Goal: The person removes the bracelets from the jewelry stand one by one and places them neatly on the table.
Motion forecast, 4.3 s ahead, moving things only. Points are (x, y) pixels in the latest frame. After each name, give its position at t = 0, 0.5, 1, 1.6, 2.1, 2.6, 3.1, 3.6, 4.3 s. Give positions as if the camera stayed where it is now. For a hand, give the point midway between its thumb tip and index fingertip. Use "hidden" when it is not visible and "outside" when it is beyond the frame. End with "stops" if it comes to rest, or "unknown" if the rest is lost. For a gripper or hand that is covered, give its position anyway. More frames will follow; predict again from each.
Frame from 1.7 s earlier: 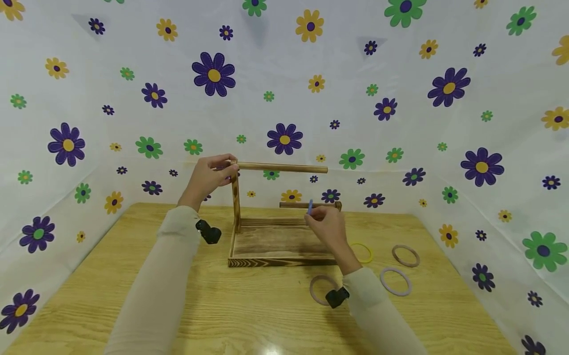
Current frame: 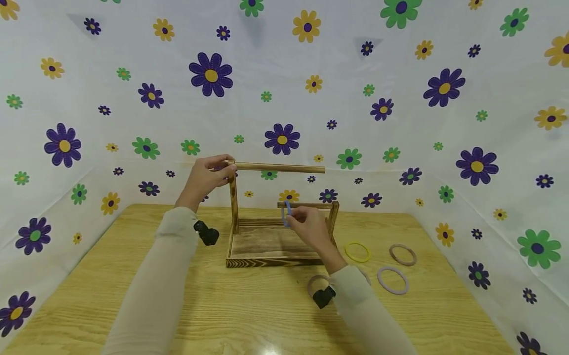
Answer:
blue bracelet: (286, 214) (282, 214) (277, 214) (276, 222) (277, 232) (278, 247) (279, 259) (282, 267) (282, 277)
right hand: (289, 216) (285, 215) (282, 216) (284, 221) (287, 226) (289, 236) (289, 246) (290, 252) (290, 262)

